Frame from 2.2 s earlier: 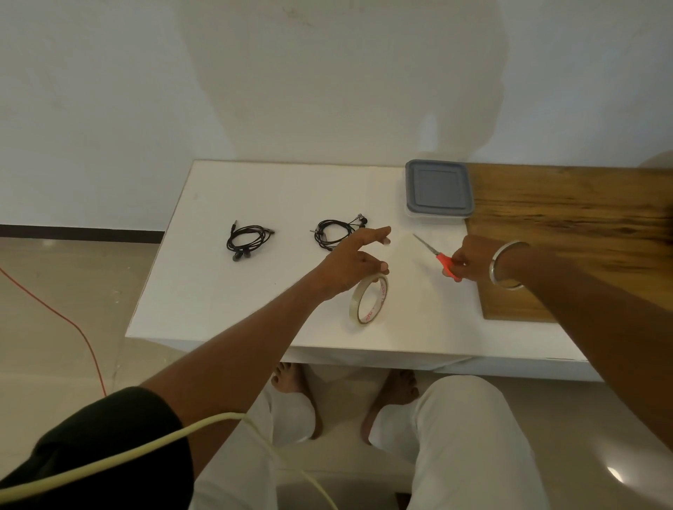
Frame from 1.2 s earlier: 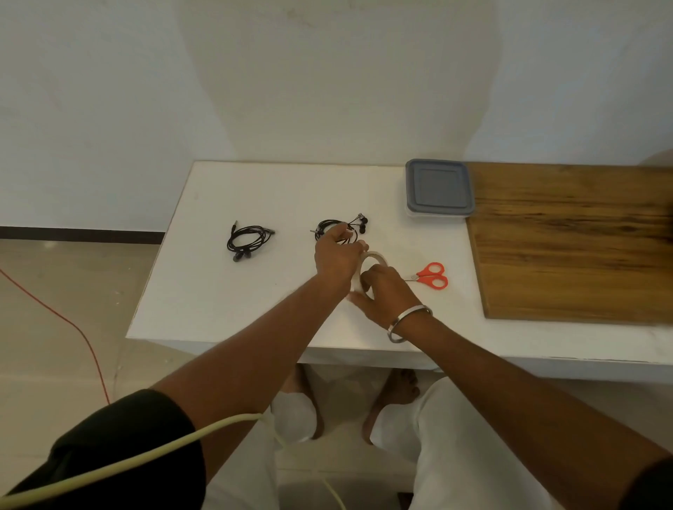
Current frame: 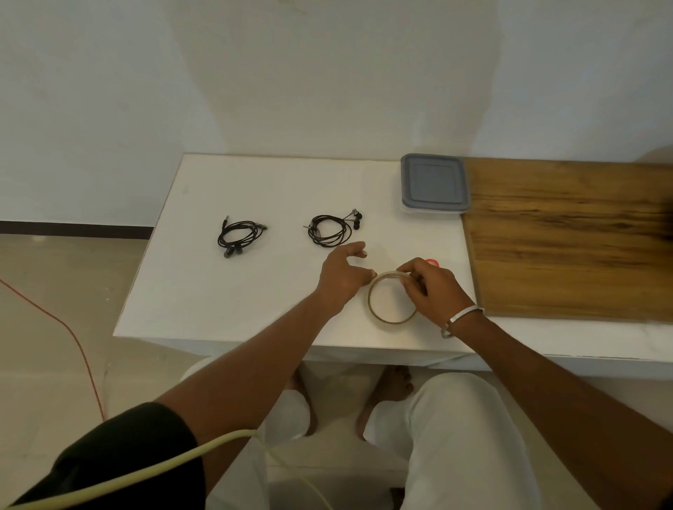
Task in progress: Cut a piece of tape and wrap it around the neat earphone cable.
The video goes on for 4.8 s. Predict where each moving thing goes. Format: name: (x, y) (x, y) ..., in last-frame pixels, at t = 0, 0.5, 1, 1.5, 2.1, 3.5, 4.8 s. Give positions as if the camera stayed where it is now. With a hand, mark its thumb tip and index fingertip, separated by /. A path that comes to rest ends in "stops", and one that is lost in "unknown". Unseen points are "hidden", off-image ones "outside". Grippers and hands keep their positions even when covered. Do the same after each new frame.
roll of clear tape: (392, 298) (427, 283) (431, 307) (424, 309) stops
coiled black earphones: (241, 236) (241, 236) (241, 236) (241, 236) (241, 236) (246, 232) (284, 245)
left hand: (375, 276)/(362, 247) (390, 275)/(385, 245) (391, 276)/(405, 253) (380, 271)/(373, 236) (335, 252)/(342, 211) (263, 251)/(243, 236) (280, 226)/(285, 238)
right hand: (404, 277)/(401, 272) (426, 274)/(414, 262) (439, 293)/(415, 281) (427, 286)/(422, 263) (374, 227)/(366, 228) (302, 226)/(301, 228) (289, 231)/(293, 218)

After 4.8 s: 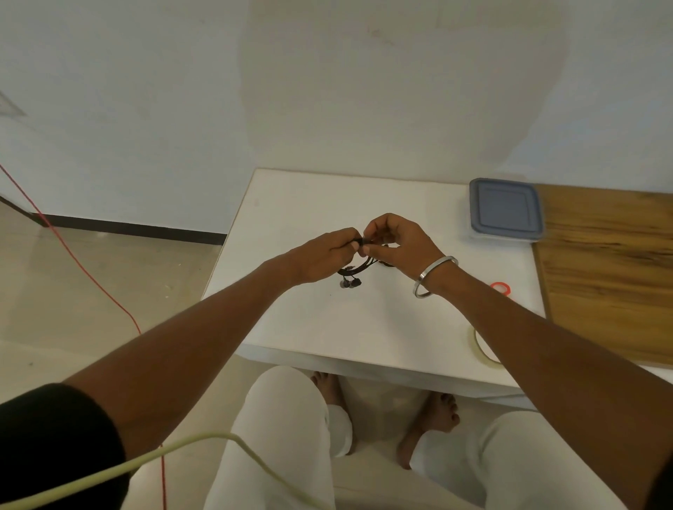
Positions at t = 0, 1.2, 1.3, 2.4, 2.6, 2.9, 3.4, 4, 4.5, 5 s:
coiled black earphones: (359, 263) (370, 273) (371, 273) (373, 276) (373, 276) (370, 279) (372, 287) (409, 283) (446, 261) (450, 262)
left hand: (353, 244)/(359, 256) (364, 251)/(364, 246) (363, 251)/(363, 246) (367, 255)/(366, 254) (366, 254)/(367, 253) (366, 255)/(366, 254) (370, 264)/(369, 262) (395, 267)/(398, 261) (428, 249)/(425, 244) (383, 233)/(376, 230)
right hand: (363, 250)/(368, 237) (376, 251)/(387, 243) (376, 252)/(379, 246) (381, 260)/(371, 267) (379, 256)/(373, 268) (376, 263)/(378, 264) (390, 271)/(389, 271) (416, 266)/(418, 263) (448, 257)/(455, 253) (457, 250)/(463, 252)

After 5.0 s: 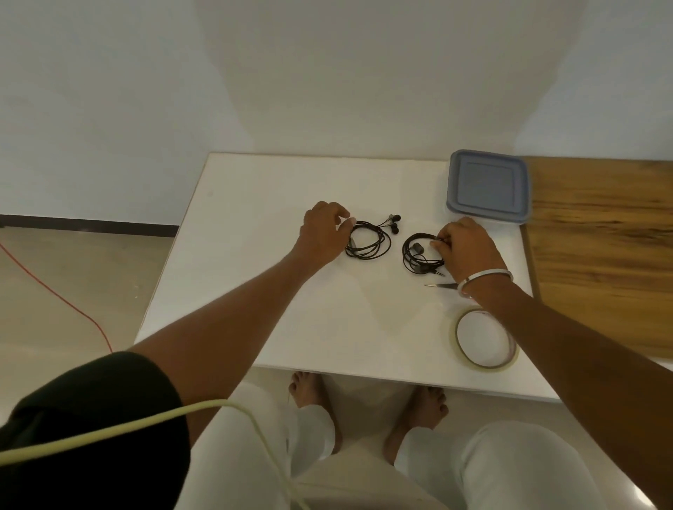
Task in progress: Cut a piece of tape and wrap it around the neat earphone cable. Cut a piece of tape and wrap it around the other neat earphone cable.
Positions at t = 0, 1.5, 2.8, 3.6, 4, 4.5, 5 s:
orange-handled scissors: (448, 286) (448, 286) (448, 286) (448, 286) (448, 286) (448, 286) (475, 292)
roll of clear tape: (485, 339) (485, 339) (449, 315) (421, 305) (397, 293) (386, 320) (389, 321)
coiled black earphones: (368, 240) (334, 254) (326, 256) stops
left hand: (352, 221)/(346, 218) (307, 252)/(311, 239) (416, 281)/(425, 254) (384, 277)/(407, 255) (389, 270)/(386, 247) (392, 284)/(392, 254) (401, 289)/(406, 253)
right hand: (436, 237)/(444, 238) (435, 310)/(447, 305) (423, 271)/(430, 265) (399, 274)/(405, 263) (383, 296)/(389, 263) (403, 285)/(408, 262) (477, 289)/(484, 273)

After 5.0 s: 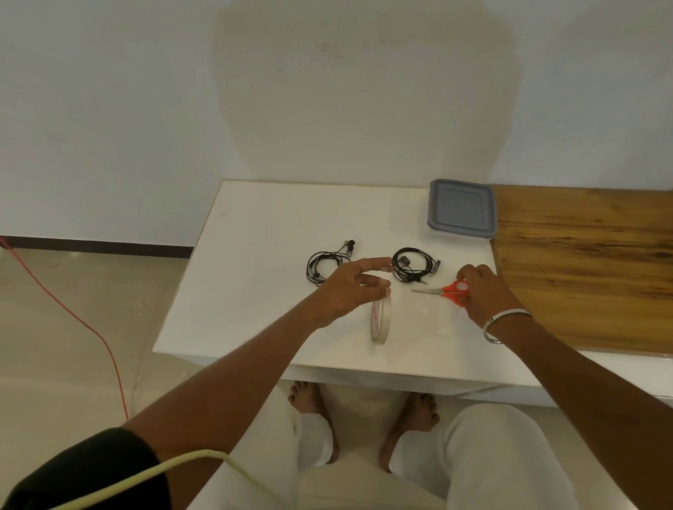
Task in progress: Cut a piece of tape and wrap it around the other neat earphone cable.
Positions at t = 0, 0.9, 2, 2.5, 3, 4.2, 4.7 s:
orange-handled scissors: (449, 291) (433, 305) (418, 286) (444, 289) (455, 295) stops
roll of clear tape: (381, 317) (374, 310) (378, 314) (376, 316) (371, 315) (445, 337) (444, 337)
left hand: (390, 292)/(394, 263) (380, 287)/(399, 256) (384, 294)/(401, 260) (384, 294)/(391, 251) (382, 292)/(386, 254) (410, 310)/(414, 282) (417, 315)/(413, 286)
right hand: (456, 296)/(461, 282) (429, 322)/(446, 323) (421, 301)/(440, 293) (444, 296)/(468, 304) (427, 297)/(423, 281) (435, 326)/(432, 315) (431, 324)/(430, 312)

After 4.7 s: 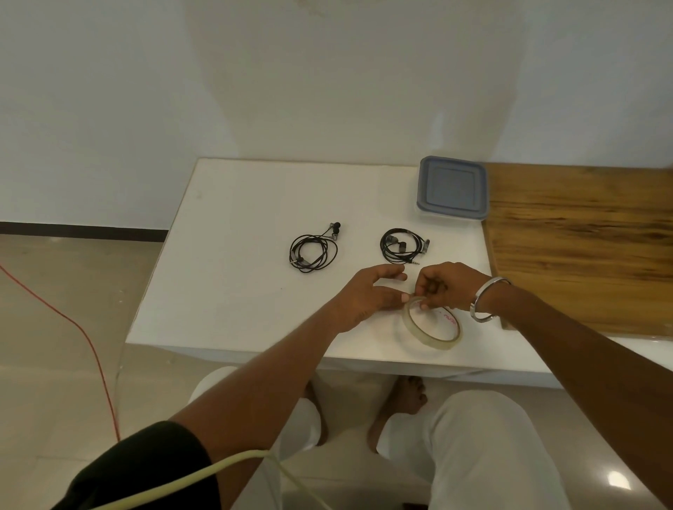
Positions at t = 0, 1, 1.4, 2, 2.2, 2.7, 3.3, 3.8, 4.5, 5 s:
left hand: (405, 301)/(402, 270) (404, 296)/(417, 265) (407, 293)/(417, 265) (408, 290)/(410, 263) (399, 295)/(397, 261) (395, 296)/(390, 257) (386, 298)/(366, 251) (344, 279)/(341, 227) (318, 269)/(311, 216) (295, 237)/(293, 227)
right hand: (419, 310)/(418, 298) (430, 311)/(431, 298) (431, 312)/(432, 298) (430, 311)/(430, 299) (429, 311)/(431, 298) (429, 311)/(430, 301) (397, 300)/(410, 286) (366, 235)/(364, 240) (328, 232)/(327, 232) (347, 230)/(342, 230)

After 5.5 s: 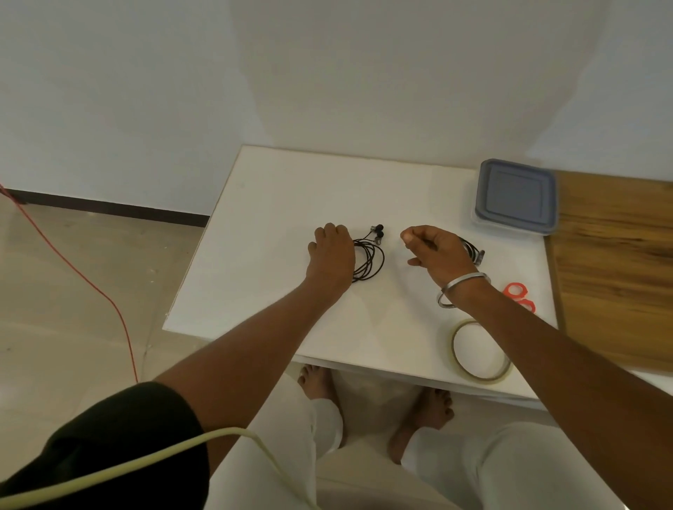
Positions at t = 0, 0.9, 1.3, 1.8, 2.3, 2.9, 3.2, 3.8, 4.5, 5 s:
coiled black earphones: (364, 258) (377, 254) (384, 257) (385, 259) (386, 258) (386, 260) (387, 262) (387, 262) (388, 266) (388, 275)
left hand: (335, 251)/(339, 236) (375, 238)/(383, 219) (373, 236)/(385, 211) (383, 239)/(388, 215) (380, 241)/(385, 216) (380, 244)/(377, 222) (382, 246)/(382, 234) (382, 241)/(381, 239) (378, 243)/(382, 251) (387, 254)/(385, 253)
right hand: (405, 234)/(401, 234) (389, 237)/(389, 229) (390, 233)/(394, 225) (392, 233)/(394, 222) (392, 235)/(411, 212) (389, 240)/(385, 244) (389, 249)/(383, 247) (388, 250)/(385, 249) (395, 248)/(390, 258) (396, 256)/(394, 258)

